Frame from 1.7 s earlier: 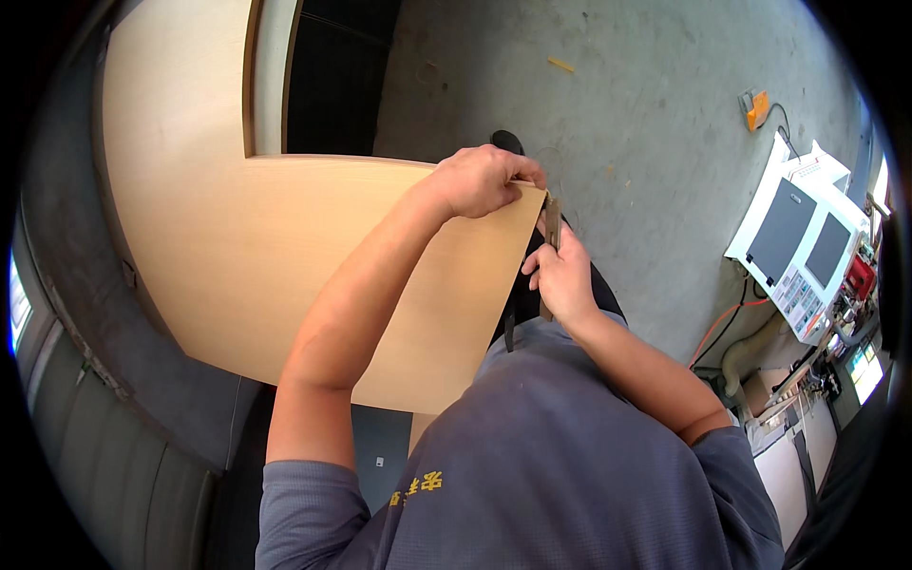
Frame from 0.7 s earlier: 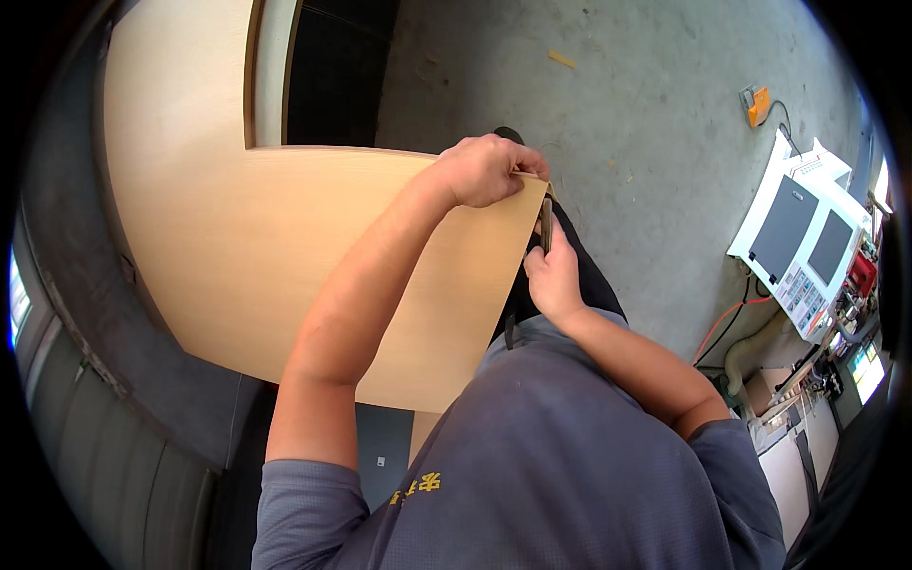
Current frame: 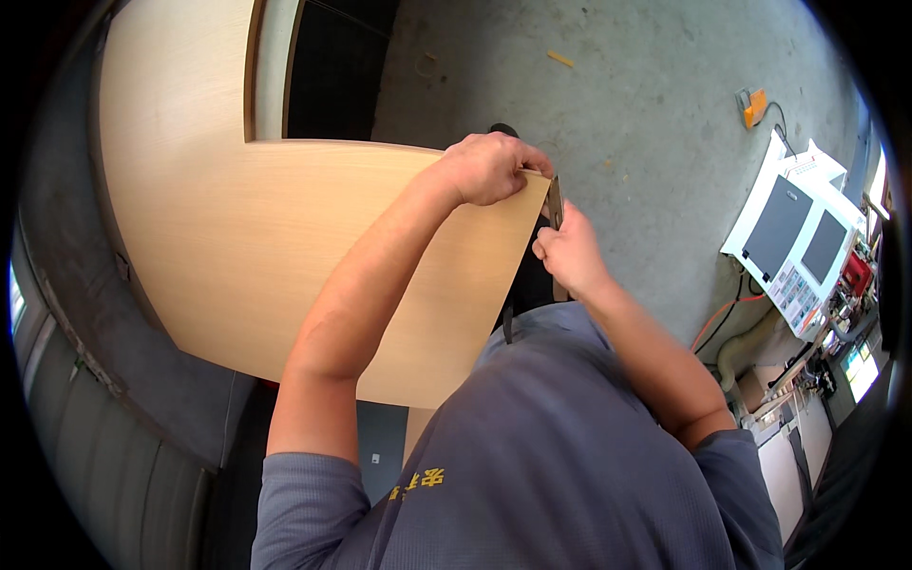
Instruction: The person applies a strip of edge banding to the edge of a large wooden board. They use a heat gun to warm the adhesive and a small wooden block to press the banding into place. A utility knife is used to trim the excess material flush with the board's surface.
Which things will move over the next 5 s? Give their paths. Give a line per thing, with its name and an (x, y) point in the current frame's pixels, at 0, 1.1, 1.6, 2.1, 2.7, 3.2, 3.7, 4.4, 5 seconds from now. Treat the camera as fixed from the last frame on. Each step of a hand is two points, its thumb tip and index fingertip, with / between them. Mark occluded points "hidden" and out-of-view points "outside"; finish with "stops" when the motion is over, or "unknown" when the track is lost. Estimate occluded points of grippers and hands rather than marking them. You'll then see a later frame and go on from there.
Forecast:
flat metal plane blade: (556, 204) (560, 214) (518, 231) (520, 242) (528, 226) (524, 229) (524, 228) (563, 265) (576, 208)
left hand: (510, 179)/(540, 174) (533, 193)/(520, 161) (495, 181)/(518, 175) stops
right hand: (539, 229)/(530, 201) (562, 222)/(555, 203) (520, 243)/(519, 208) (517, 246)/(519, 209) (524, 232)/(527, 195) (521, 240)/(522, 204) (520, 236)/(523, 200) (537, 280)/(570, 246) (565, 220)/(572, 179)

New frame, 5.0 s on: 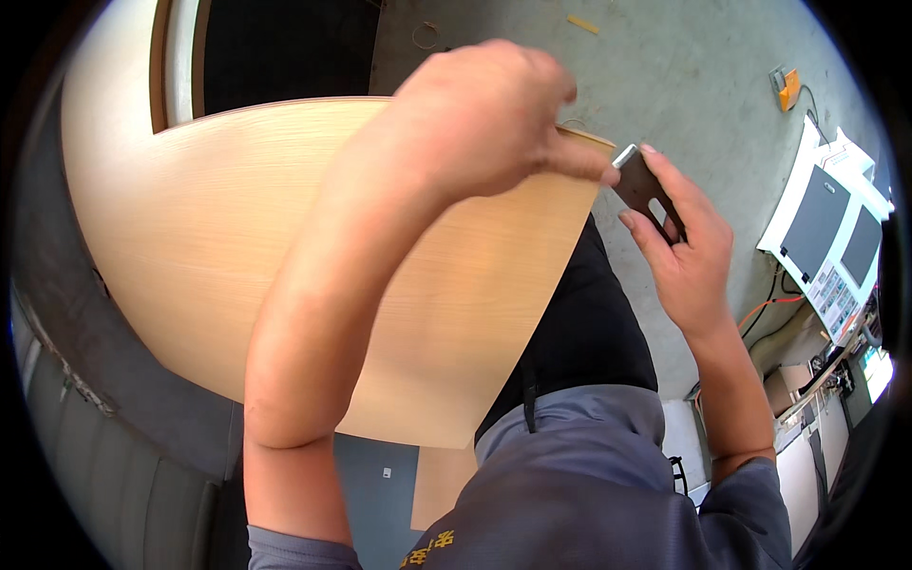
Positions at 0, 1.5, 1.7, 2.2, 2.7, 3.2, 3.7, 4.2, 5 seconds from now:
flat metal plane blade: (648, 197) (610, 205) (615, 189) (597, 149) (303, 100) (226, 102) (230, 92) (219, 92) (232, 125)
large L-shaped wooden board: (207, 221) (207, 221) (207, 221) (207, 221) (207, 221) (207, 221) (207, 221) (207, 221) (193, 190)
left hand: (591, 169)/(538, 109) (110, 191)/(97, 195) (126, 206)/(112, 207) (133, 198)/(114, 205) (147, 181)/(120, 199) (145, 166)/(116, 188) (95, 115)/(92, 126) (93, 117)/(93, 126) (104, 116)/(93, 130)
right hand: (629, 216)/(643, 151) (600, 230)/(606, 159) (632, 219)/(610, 153) (630, 154)/(565, 119) (330, 101)/(271, 97) (242, 104)/(204, 104) (251, 103)/(210, 90) (232, 110)/(208, 84) (243, 137)/(211, 98)

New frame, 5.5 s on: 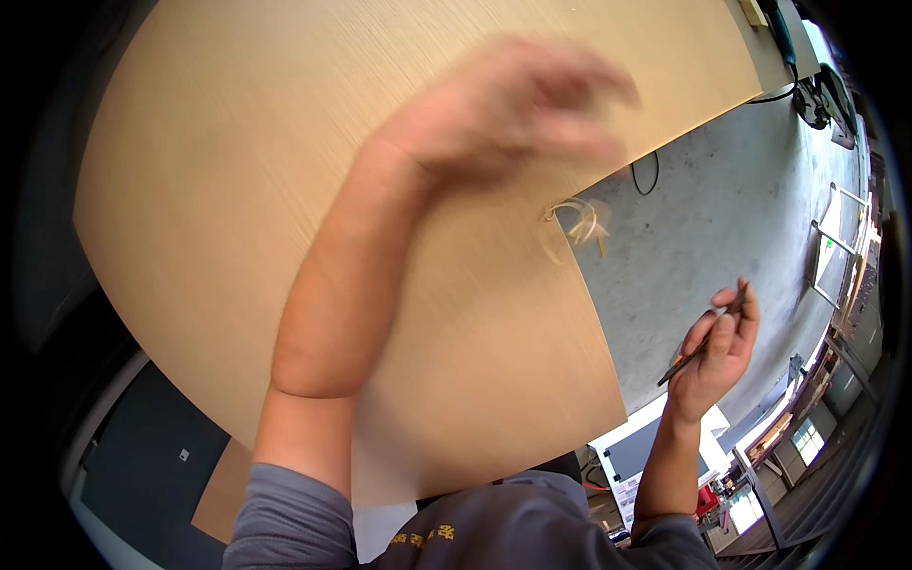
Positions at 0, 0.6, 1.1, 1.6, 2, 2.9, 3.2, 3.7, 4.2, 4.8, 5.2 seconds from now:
flat metal plane blade: (690, 356) (567, 248) (564, 245) (575, 238) (611, 210) (742, 170) (757, 152) (782, 163) (690, 330) (665, 363) (623, 295)
thin curled strip of edge banding: (581, 224) (542, 149) (566, 169) (572, 176) (557, 116) (535, 21) (543, 19) (553, 41) (375, 76) (68, 349) hidden
left hand: (594, 129)/(599, 85) (530, 151)/(545, 146) (562, 168)/(574, 168) (561, 172)/(571, 170) (561, 109)/(585, 113) (486, 13)/(509, 6) (485, 23)/(505, 17) (494, 33)/(509, 28) (351, 108)/(349, 86) (74, 354)/(65, 357) (196, 282)/(162, 265)
right hand: (702, 322)/(735, 283) (559, 268)/(573, 210) (557, 257)/(583, 206) (567, 241)/(600, 202) (604, 205)/(635, 183) (728, 122)/(740, 117) (740, 111)/(751, 107) (786, 123)/(785, 127) (702, 289)/(679, 281) (676, 311)/(656, 310) (642, 233)/(641, 222)

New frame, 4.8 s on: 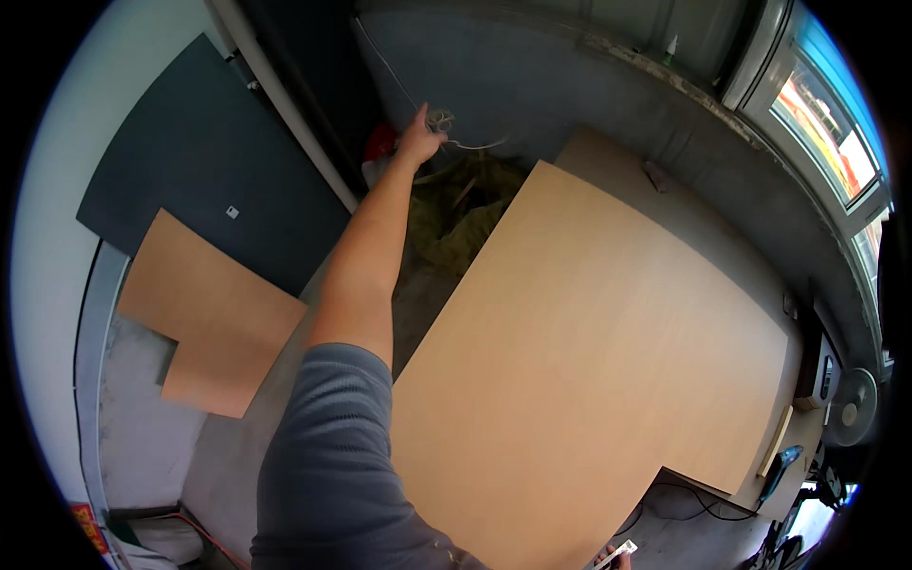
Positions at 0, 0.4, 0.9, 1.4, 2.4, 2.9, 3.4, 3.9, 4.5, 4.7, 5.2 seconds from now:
flat metal plane blade: (613, 559) (648, 501) (714, 408) (716, 420) stops
blue heat gun: (779, 472) (779, 472) (779, 472) (781, 470) (707, 515) (714, 502) (679, 538) (690, 521) (696, 512) stops
left hand: (440, 136)/(426, 112) (526, 298)/(533, 267) (630, 372)/(635, 336) (620, 363)/(629, 331) (650, 369)/(650, 338) (651, 387)/(657, 349) (661, 354)/(659, 326) (663, 352)/(662, 323) (661, 354)/(659, 324) (661, 355)/(660, 324) (652, 352)/(656, 324)
right hand: (622, 551)/(611, 546) (654, 500)/(655, 497) (712, 417)/(725, 408) (755, 488)/(765, 484) (706, 538)/(722, 524) (709, 525)/(732, 512) (686, 563)/(705, 544) (702, 540)/(708, 527) (713, 520)/(711, 514) (708, 520)/(709, 514) (699, 526)/(711, 512)

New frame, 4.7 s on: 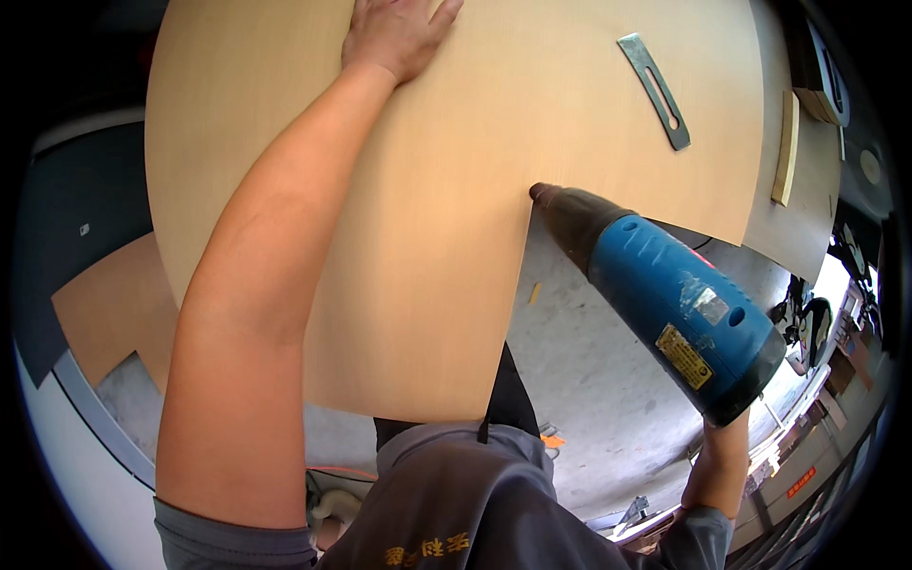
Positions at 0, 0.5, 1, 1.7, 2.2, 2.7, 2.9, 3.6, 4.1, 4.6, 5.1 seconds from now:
blue heat gun: (664, 299) (665, 316) (668, 313) (658, 304) (650, 314) (656, 309) (651, 315) (658, 312) (661, 319) (667, 320) (790, 271)
left hand: (451, 0)/outside (433, 4)/outside (445, 3)/outside stops
right hand: (695, 321)/(697, 299) (675, 336)/(697, 305) (688, 342)/(699, 309) (699, 321)/(703, 295) (685, 325)/(692, 300) (685, 323)/(693, 299) (688, 328)/(693, 303) (686, 328)/(693, 310) (683, 325)/(692, 311) (693, 355)/(694, 317) (766, 282)/(760, 286)

